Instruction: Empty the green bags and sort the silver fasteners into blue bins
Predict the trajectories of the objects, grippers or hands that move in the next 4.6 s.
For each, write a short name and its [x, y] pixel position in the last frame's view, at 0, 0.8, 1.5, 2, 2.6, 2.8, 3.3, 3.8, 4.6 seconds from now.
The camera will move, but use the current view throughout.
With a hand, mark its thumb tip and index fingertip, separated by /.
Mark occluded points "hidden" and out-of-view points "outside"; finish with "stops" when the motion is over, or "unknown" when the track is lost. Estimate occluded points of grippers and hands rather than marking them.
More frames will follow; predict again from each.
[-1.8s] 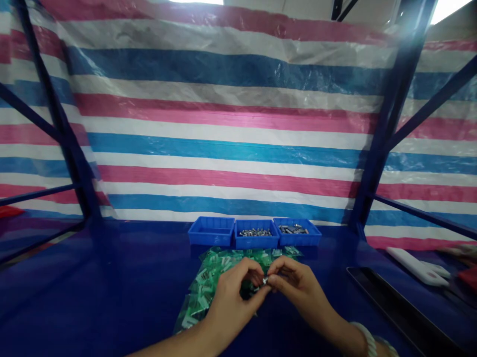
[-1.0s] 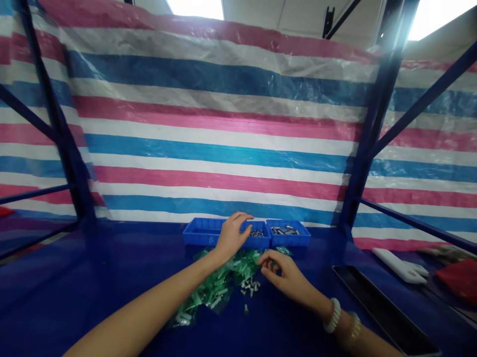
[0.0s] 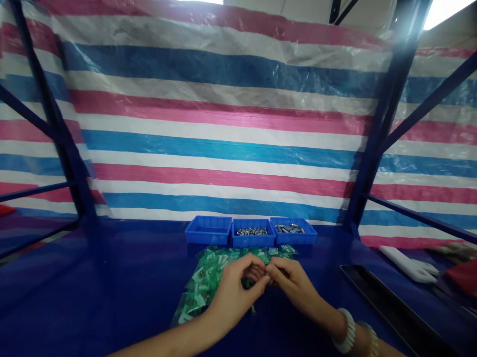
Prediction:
small silver fastener: hidden [260, 288] [263, 267] hidden hidden hidden hidden hidden hidden
small silver fastener: hidden hidden hidden hidden [256, 283] [263, 272] [263, 273] [262, 258] hidden
left hand: [268, 280]/[268, 277] [247, 248]/[258, 241] [265, 274]/[262, 270] [249, 229]/[256, 213] [245, 259]/[254, 251] [254, 273]/[259, 266] [258, 278]/[258, 269] [257, 254]/[259, 255] [245, 250]/[253, 248]
right hand: [264, 265]/[272, 286] [267, 292]/[262, 291] [265, 266]/[266, 273] [263, 283]/[258, 281] [258, 285]/[251, 282] [263, 273]/[257, 269] [263, 270]/[261, 271] [264, 262]/[256, 274] [264, 284]/[261, 282]

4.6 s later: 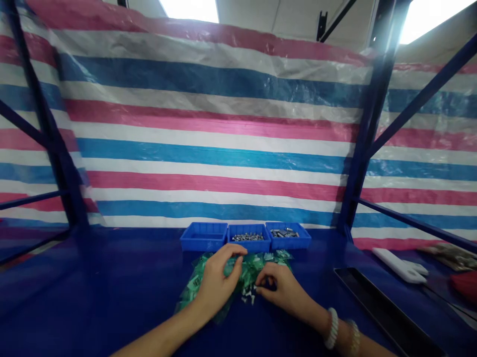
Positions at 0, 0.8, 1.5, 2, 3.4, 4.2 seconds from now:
small silver fastener: [255, 288] [258, 274] hidden hidden hidden hidden
left hand: [240, 256]/[248, 255] [256, 278]/[256, 280] [243, 253]/[249, 249] [248, 273]/[258, 270] [246, 291]/[249, 264] [246, 285]/[253, 269]
right hand: [259, 291]/[257, 289] [258, 272]/[258, 288] [252, 312]/[255, 300] [262, 276]/[256, 275] [260, 288]/[255, 285] [266, 287]/[259, 286]

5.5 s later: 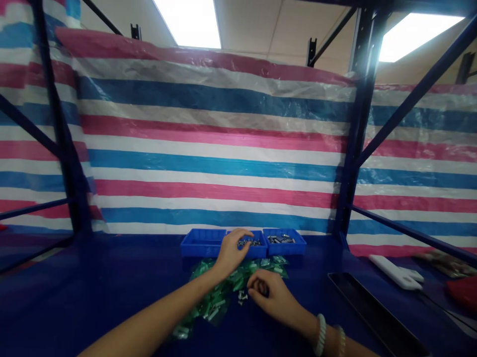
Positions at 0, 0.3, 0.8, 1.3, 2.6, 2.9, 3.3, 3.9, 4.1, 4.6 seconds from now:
small silver fastener: hidden [245, 298] [257, 272] [252, 286] hidden hidden hidden hidden hidden hidden
small silver fastener: hidden hidden hidden hidden [252, 297] [255, 286] [256, 286] hidden hidden hidden
left hand: [248, 241]/[255, 236] [235, 263]/[245, 262] [237, 274]/[246, 272] [255, 294]/[253, 285] [240, 272]/[248, 271] [242, 282]/[253, 279] [256, 294]/[255, 290] [233, 245]/[246, 234] [231, 260]/[245, 252] [235, 265]/[247, 259]
right hand: [250, 292]/[249, 292] [250, 303]/[245, 301] [257, 273]/[255, 271] [249, 279]/[256, 289] [254, 305]/[254, 297] [251, 292]/[255, 284] [251, 276]/[259, 294] [249, 296]/[243, 295] [245, 305]/[237, 295] [243, 307]/[236, 302]

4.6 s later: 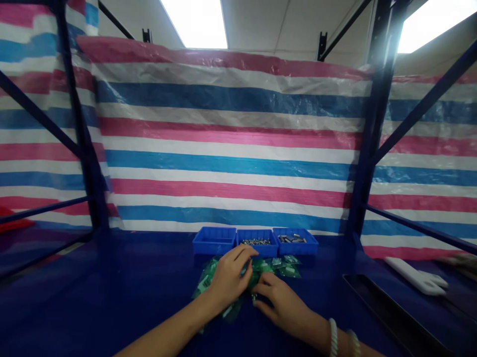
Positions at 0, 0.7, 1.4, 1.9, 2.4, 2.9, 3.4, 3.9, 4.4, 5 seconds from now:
small silver fastener: [253, 297] [271, 272] [258, 254] hidden hidden hidden hidden hidden hidden hidden
small silver fastener: hidden [265, 285] [265, 285] [265, 285] [262, 280] [266, 267] hidden hidden hidden hidden
small silver fastener: hidden [256, 295] [256, 295] [256, 295] [256, 295] [256, 295] [256, 295] [259, 293] [262, 291] [272, 273]
left hand: [248, 261]/[259, 256] [252, 266]/[262, 260] [259, 253]/[262, 252] [248, 254]/[254, 249] [251, 265]/[258, 263] [261, 280]/[262, 269] [259, 238]/[264, 234] [241, 252]/[247, 248] [248, 266]/[254, 264] [270, 276]/[273, 275]
right hand: [257, 304]/[249, 299] [270, 273]/[270, 271] [266, 268]/[267, 282] [268, 289]/[261, 284] [266, 284]/[265, 281] [267, 267]/[268, 283] [264, 275]/[263, 283] [260, 297]/[250, 294] [267, 287]/[260, 295] [272, 262]/[273, 281]

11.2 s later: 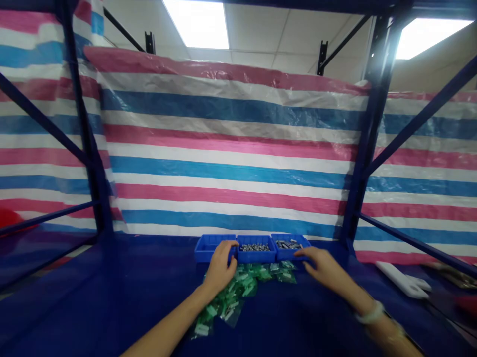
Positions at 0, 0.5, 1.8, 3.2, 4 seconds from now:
small green plastic bag: [288, 265] [286, 254] [234, 236] [230, 247] hidden
small green plastic bag: hidden hidden [276, 269] [258, 275] [231, 237]
left hand: [232, 258]/[240, 247] [252, 270]/[254, 258] [229, 240]/[230, 233] [253, 269]/[250, 266] [227, 236]/[227, 233]
right hand: [297, 261]/[292, 255] [289, 255]/[282, 250] [282, 257]/[279, 257] [263, 277]/[260, 274] [283, 255]/[280, 253]

